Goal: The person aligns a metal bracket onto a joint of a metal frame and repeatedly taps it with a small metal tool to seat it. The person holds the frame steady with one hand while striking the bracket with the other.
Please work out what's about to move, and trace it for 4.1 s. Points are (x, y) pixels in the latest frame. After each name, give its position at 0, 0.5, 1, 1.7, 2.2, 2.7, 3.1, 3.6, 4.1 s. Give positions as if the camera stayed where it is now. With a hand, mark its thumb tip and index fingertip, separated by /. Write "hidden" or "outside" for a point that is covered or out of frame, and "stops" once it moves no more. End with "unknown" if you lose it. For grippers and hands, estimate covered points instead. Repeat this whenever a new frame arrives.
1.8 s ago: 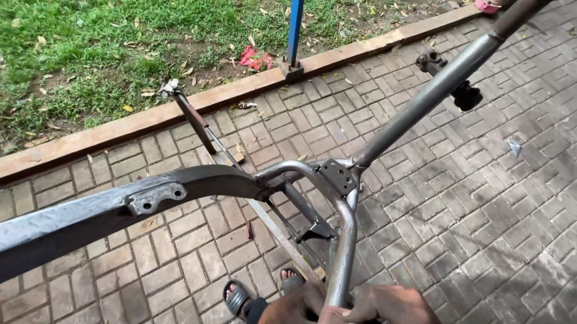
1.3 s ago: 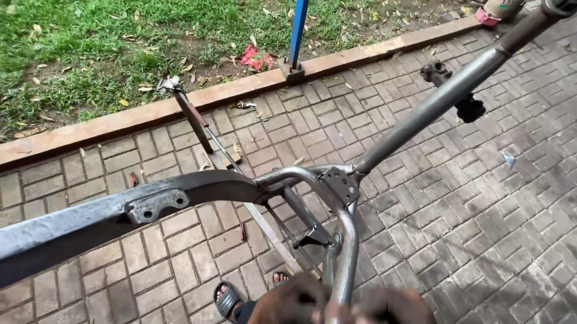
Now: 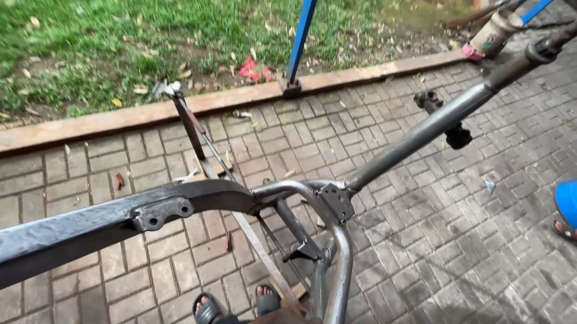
reddish-brown sandpaper strip: hidden hidden outside (345, 242) (346, 252) (343, 243) (338, 243) (337, 244) (335, 240)
left hand: (330, 301)/(326, 302) outside/(319, 315) outside (339, 243)/(344, 248) (346, 249)/(346, 259) (335, 264)/(342, 261) (328, 257)/(334, 258) (332, 246)/(336, 252) (337, 236)/(337, 243)
right hand: (354, 286)/(354, 294) (358, 304)/(358, 311) unknown

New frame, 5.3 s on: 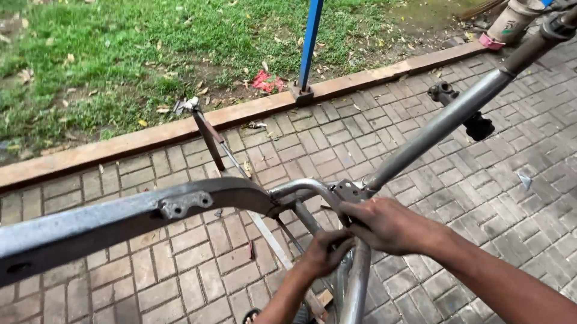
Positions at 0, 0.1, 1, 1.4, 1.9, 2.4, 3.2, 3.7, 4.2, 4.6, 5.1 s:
reddish-brown sandpaper strip: (350, 229) (329, 207) (325, 197) (327, 198) (350, 228) (331, 202) (398, 261) (417, 245) (414, 257) (391, 261) (397, 221)
left hand: (349, 239)/(350, 240) (334, 218)/(333, 223) (334, 207)/(331, 215) (330, 206)/(328, 214) (345, 234)/(345, 243) (334, 215)/(341, 209) (354, 223)/(374, 223) (375, 266)/(392, 256) (311, 254)/(324, 267) (374, 267)/(383, 298) (367, 230)/(369, 230)
right hand: (349, 229)/(341, 218) (340, 216)/(331, 204) (339, 206)/(323, 192) (339, 206)/(328, 196) (351, 223)/(338, 215) (338, 215)/(340, 213) (415, 254)/(423, 257) (435, 260)/(429, 247) (407, 278)/(406, 260) (396, 276)/(394, 258) (402, 223)/(400, 237)

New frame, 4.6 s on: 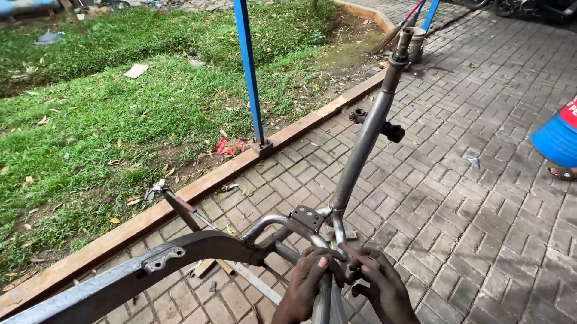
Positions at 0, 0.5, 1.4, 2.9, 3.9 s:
reddish-brown sandpaper strip: (357, 256) (353, 221) (309, 212) (309, 215) (294, 220)
left hand: (328, 256)/(347, 281) (324, 234)/(328, 234) (290, 203)/(291, 218) (287, 207)/(289, 225) (278, 211)/(281, 230)
right hand: (364, 266)/(360, 252) (357, 222)/(360, 234) (309, 210)/(321, 211) (315, 217)/(308, 210) (298, 223)/(300, 223)

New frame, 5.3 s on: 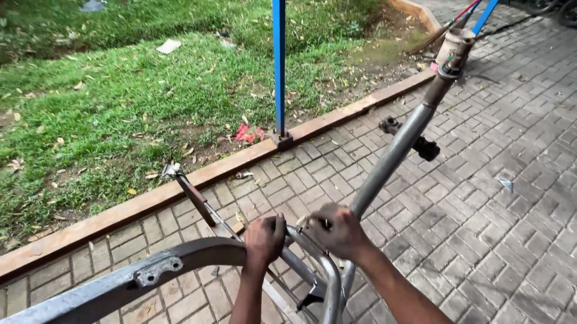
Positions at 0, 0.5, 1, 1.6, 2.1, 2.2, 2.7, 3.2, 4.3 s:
right hand: (308, 224)/(307, 226) (309, 224)/(308, 231) (305, 224)/(304, 226) (307, 226)/(308, 224) (313, 226)/(308, 225) (311, 226)/(306, 228) (311, 229)/(307, 228) (319, 240)/(312, 237) (320, 245)/(312, 237)

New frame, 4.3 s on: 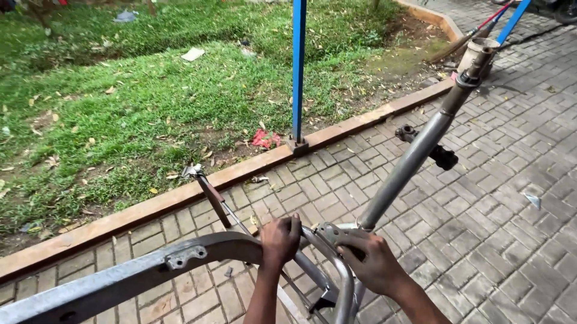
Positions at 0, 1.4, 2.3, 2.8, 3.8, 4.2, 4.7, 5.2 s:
right hand: (337, 246)/(329, 238) (338, 243)/(333, 240) (329, 227)/(324, 225) (327, 226)/(322, 224) (333, 231)/(329, 230) (342, 236)/(333, 237) (341, 235)/(333, 234) (345, 239)/(335, 235)

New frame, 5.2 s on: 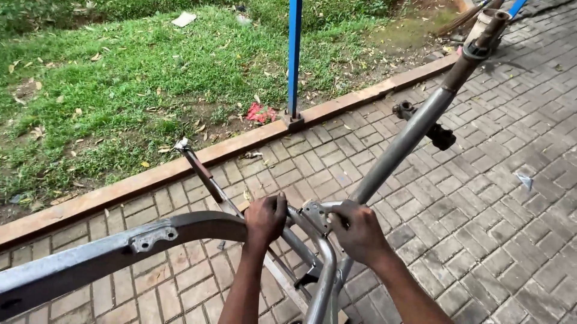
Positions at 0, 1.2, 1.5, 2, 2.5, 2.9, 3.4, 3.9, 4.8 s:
right hand: (329, 219)/(319, 215) (327, 216)/(319, 218) (333, 214)/(325, 215) (327, 211)/(321, 213) (329, 215)/(325, 212) (322, 209)/(318, 208) (328, 213)/(323, 212) (321, 210)/(314, 208) (321, 204)/(315, 201)

